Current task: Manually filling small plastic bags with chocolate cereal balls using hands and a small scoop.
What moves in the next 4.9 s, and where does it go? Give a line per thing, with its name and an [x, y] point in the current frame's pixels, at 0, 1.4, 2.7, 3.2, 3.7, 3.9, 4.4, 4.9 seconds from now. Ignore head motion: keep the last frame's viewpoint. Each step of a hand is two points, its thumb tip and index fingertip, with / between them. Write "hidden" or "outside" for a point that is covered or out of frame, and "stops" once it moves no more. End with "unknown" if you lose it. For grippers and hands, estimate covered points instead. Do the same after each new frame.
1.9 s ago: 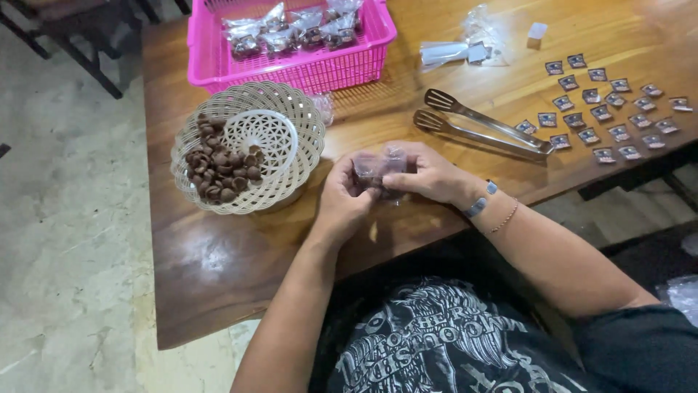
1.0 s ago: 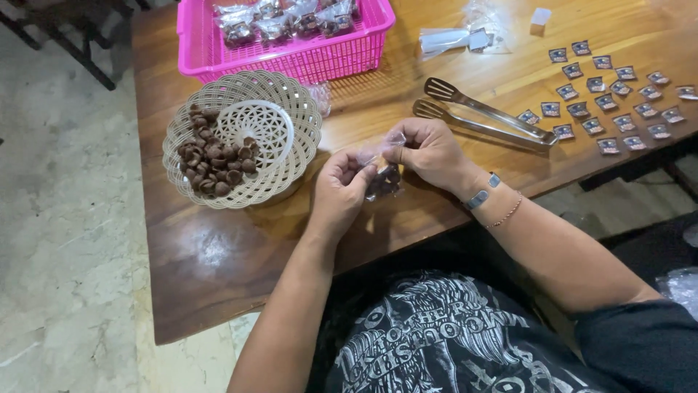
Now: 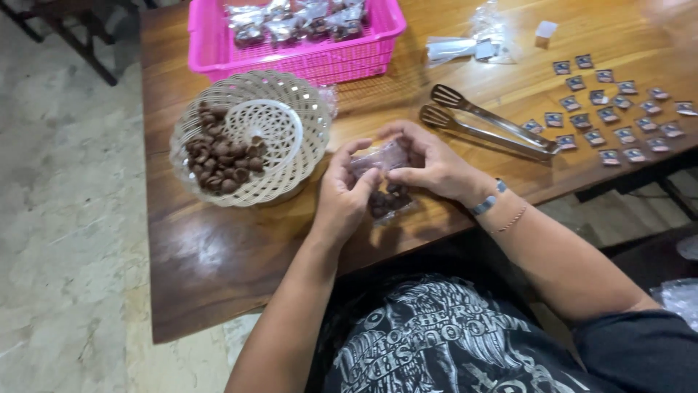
small clear plastic bag of cereal: [385, 186] [389, 180] [378, 173] [378, 172] [379, 175] [380, 172] [379, 170] [385, 171]
metal slotted tongs: [487, 123] [480, 121] [278, 89] [440, 82] [457, 106] [459, 107] [472, 97] [486, 109]
chocolate cereal ball: hidden hidden hidden [356, 112] [362, 143] hidden hidden hidden
left hand: [377, 170]/[369, 140] [392, 192]/[385, 153] [377, 183]/[375, 152] [381, 181]/[373, 149] [381, 184]/[373, 146] [381, 184]/[375, 151] [385, 181]/[377, 151] [390, 174]/[389, 164]
right hand: [387, 176]/[382, 136] [474, 133]/[480, 101] [289, 94]/[282, 86] [452, 88]/[429, 78] [466, 111]/[439, 106] [473, 112]/[443, 98] [474, 110]/[473, 95] [389, 199]/[382, 152]

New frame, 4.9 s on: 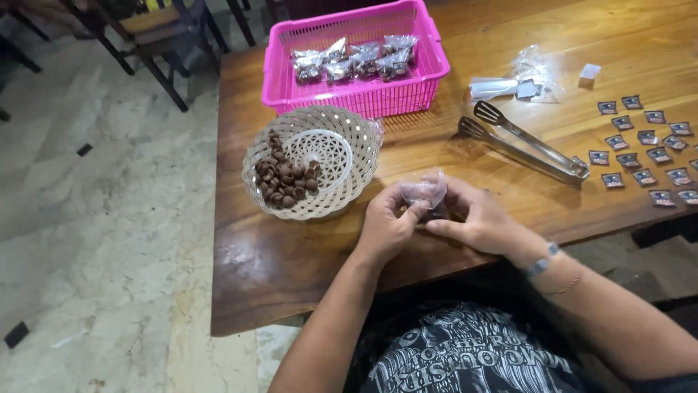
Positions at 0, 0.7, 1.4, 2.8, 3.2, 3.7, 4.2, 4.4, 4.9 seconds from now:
small clear plastic bag of cereal: [425, 196] [439, 214] [437, 212] [430, 215] [443, 201] [443, 200] [439, 219] [440, 222] [442, 200]
left hand: [430, 200]/[429, 190] [455, 189]/[455, 184] [419, 185]/[432, 163] [477, 163]/[454, 155] [456, 255]/[459, 246] [445, 282]/[440, 258] [451, 264]/[443, 246] [448, 261]/[439, 254] [426, 251]/[422, 237]
right hand: [428, 223]/[423, 179] [427, 226]/[431, 228] [426, 221]/[421, 215] [434, 214]/[423, 210] [452, 225]/[440, 218] [441, 228]/[404, 202] [447, 214]/[410, 192] [458, 213]/[428, 189] [443, 229]/[439, 230]

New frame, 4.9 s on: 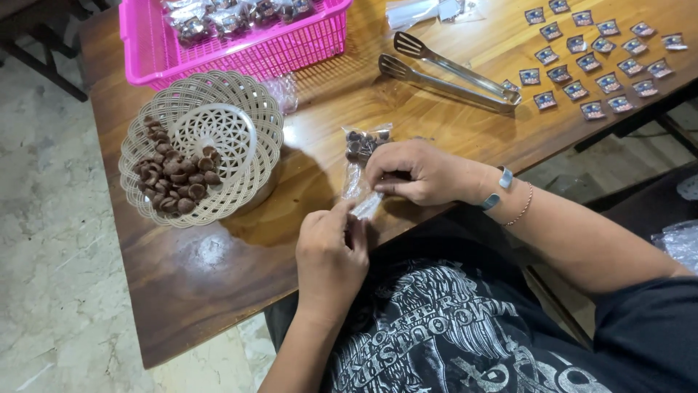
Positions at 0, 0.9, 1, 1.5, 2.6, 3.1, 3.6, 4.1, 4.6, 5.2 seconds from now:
left hand: [359, 219]/[352, 205] [347, 219]/[337, 200] [346, 217]/[337, 201] [346, 220]/[338, 187] [348, 186]/[348, 181] [361, 175]/[351, 178] [359, 173]/[347, 169] [373, 179]/[367, 184] [363, 152]/[358, 149] [365, 152]/[349, 134]
right hand: [371, 193]/[367, 193] [358, 181]/[360, 180] [358, 181]/[358, 176] [358, 185]/[360, 182] [367, 188]/[370, 190] [379, 164]/[378, 151] [386, 168]/[390, 168] [385, 169]/[393, 172] [373, 157]/[372, 147] [360, 144]/[353, 132]

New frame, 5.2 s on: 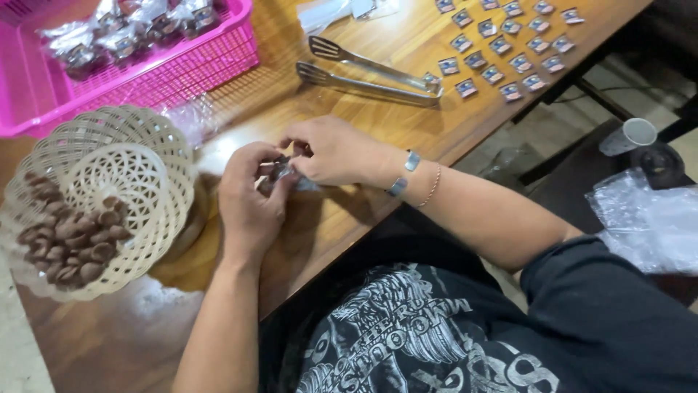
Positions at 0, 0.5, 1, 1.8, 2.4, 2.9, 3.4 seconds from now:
small clear plastic bag of cereal: [284, 174] [282, 170] [289, 178] [290, 180] [289, 183] [291, 186] [289, 190]
small dark printed label: [448, 67] [448, 67] [448, 67] [448, 67] [441, 44] [303, 189] [304, 192]
left hand: [297, 169]/[276, 154] [283, 174]/[274, 155] [288, 183]/[287, 169] [299, 189]/[293, 172] [301, 191]/[294, 174] [306, 191]/[299, 165] [300, 186]/[294, 158]
right hand: [291, 161]/[282, 149] [285, 166]/[291, 149] [464, 34]/[452, 37] [453, 47]/[447, 44] [456, 32]/[455, 41] [297, 175]/[298, 170] [301, 183]/[303, 172]

